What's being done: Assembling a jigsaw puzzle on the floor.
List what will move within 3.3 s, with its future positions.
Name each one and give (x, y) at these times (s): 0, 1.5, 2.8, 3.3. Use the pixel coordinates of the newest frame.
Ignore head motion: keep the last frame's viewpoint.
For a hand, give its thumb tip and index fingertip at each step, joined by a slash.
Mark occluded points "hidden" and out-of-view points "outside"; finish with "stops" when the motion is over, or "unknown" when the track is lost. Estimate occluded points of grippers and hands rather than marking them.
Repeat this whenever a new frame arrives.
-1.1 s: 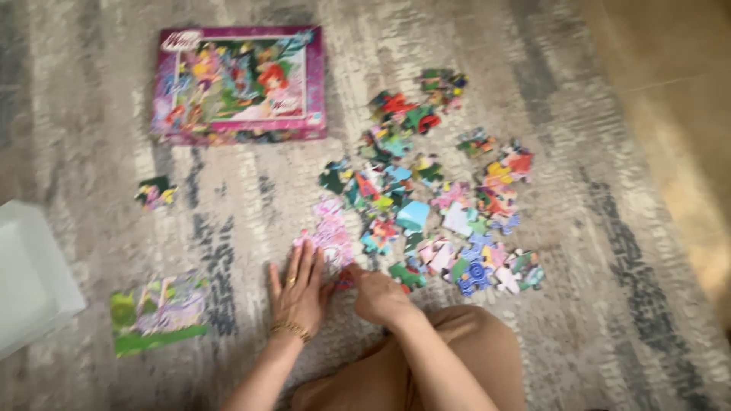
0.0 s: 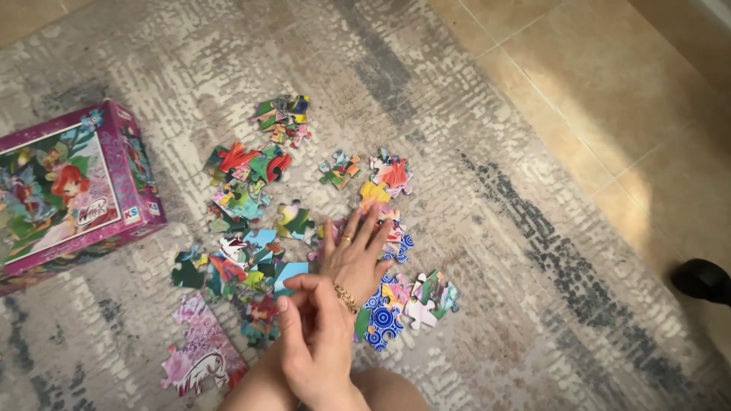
light blue fairy puzzle piece: hidden hidden (380, 237) (365, 237)
yellow and pink puzzle piece: (375, 193) (346, 163) stops
red-haired face puzzle piece: hidden (364, 203) (331, 186) (331, 186)
left hand: (391, 264)/(388, 220) (363, 218)/(353, 180) (346, 228)/(378, 204) (384, 296)/(387, 257)

